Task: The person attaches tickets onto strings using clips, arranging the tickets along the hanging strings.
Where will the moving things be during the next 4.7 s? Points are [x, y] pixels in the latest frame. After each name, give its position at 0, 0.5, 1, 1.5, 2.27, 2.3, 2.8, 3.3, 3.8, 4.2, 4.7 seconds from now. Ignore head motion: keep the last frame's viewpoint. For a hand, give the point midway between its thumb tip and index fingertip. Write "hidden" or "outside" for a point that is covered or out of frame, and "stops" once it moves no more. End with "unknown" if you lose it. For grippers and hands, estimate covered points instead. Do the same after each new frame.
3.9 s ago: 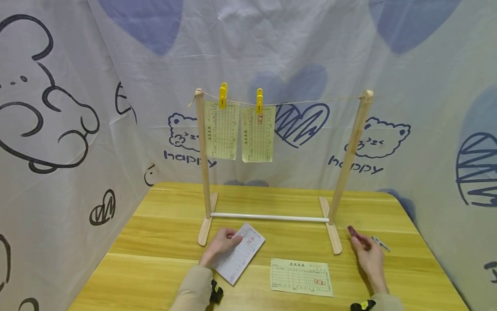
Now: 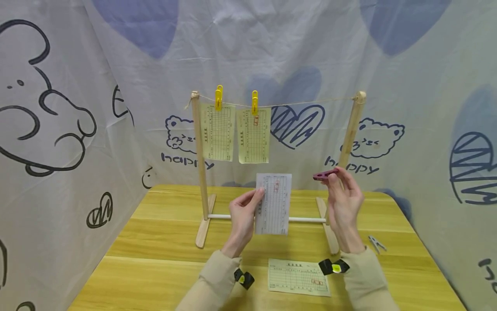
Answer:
white paper ticket: [273, 204] [277, 194] [281, 183] [285, 174] [289, 162] [289, 161] [291, 152] [294, 146] [291, 141] stops
maroon clip: [324, 175] [320, 162] [318, 150] [315, 139] [311, 119] [311, 119] [309, 109] [307, 100] [303, 96] [300, 96] [297, 96]
left hand: [261, 187] [262, 178] [266, 168] [270, 160] [274, 149] [274, 149] [276, 141] [276, 137] [273, 133] stops
right hand: [326, 170] [323, 158] [321, 145] [317, 133] [313, 115] [312, 114] [309, 102] [307, 94] [301, 90] [297, 88] [292, 86]

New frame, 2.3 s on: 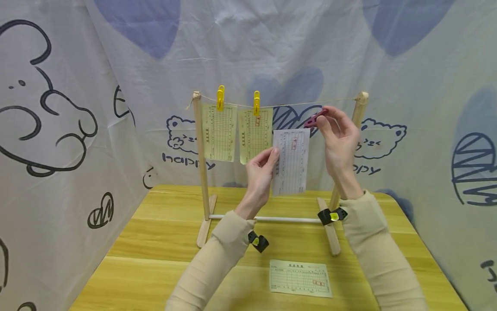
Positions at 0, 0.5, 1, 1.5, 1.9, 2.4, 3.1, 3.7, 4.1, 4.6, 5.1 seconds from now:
white paper ticket: [290, 162] [293, 152] [296, 147] [293, 142] stops
maroon clip: [314, 119] [311, 109] [310, 101] [305, 96] [302, 97] [299, 97] [296, 99] [295, 101] [294, 103] stops
left hand: [276, 149] [278, 142] [278, 137] [275, 134] [274, 133] stops
right hand: [315, 115] [311, 103] [309, 95] [303, 91] [300, 89] [294, 86] [290, 88] [288, 90] [287, 92] [285, 94] [284, 96]

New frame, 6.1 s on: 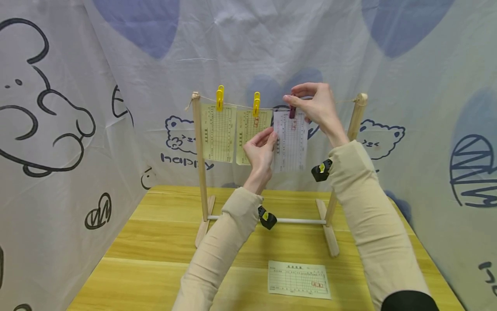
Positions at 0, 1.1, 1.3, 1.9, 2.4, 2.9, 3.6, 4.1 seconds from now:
left hand: [272, 131] [270, 131] [269, 132] [268, 141] [269, 161] [270, 185] [274, 221] [286, 243]
right hand: [285, 98] [285, 100] [286, 99] [294, 99] [305, 118] [314, 153] [334, 215] [340, 232]

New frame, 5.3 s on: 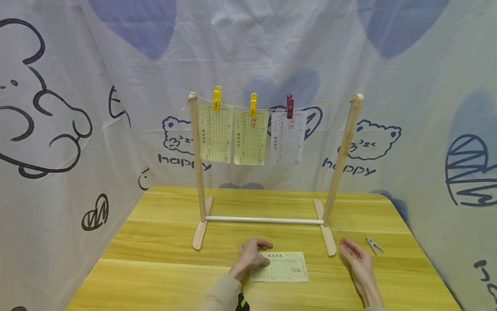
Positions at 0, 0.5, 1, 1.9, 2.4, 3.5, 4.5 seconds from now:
pale yellow paper ticket: [279, 267] [257, 258] [261, 259] [260, 258] [251, 256] [242, 255] [243, 254]
left hand: [268, 251] [248, 244] [263, 244] [268, 246] [258, 243] [248, 241] [248, 239]
right hand: [336, 237] [336, 237] [335, 237] [335, 238] [335, 237] [335, 237] [365, 240]

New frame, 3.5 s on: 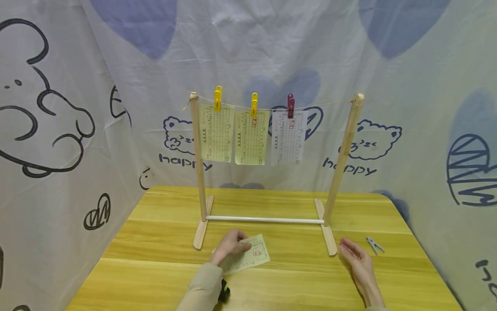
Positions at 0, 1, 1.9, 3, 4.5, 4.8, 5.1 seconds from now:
gray-blue clip: [374, 245] [374, 245] [366, 245] [354, 243] [352, 242] [354, 243] [355, 246]
right hand: [336, 237] [366, 240] [355, 241] [351, 239] [350, 240] [353, 238] [355, 235]

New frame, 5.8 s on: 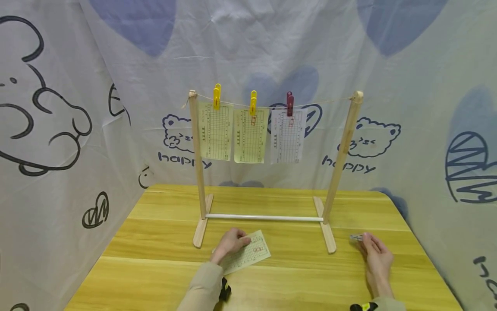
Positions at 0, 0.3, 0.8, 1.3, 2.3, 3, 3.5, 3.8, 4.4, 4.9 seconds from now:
pale yellow paper ticket: [244, 252] [246, 251] [253, 241] [261, 228] [277, 213] [291, 203] [301, 191] [305, 185] [314, 172] [317, 159]
gray-blue clip: [357, 238] [356, 233] [353, 224] [353, 218] [344, 198] [342, 180] [343, 167] [343, 159] [346, 139] [349, 122]
left hand: [247, 238] [249, 235] [251, 220] [254, 210] [264, 200] [276, 194] [285, 181] [289, 176] [296, 163] [300, 152]
right hand: [357, 227] [355, 224] [355, 218] [354, 212] [346, 193] [343, 176] [345, 163] [344, 155] [346, 137] [347, 121]

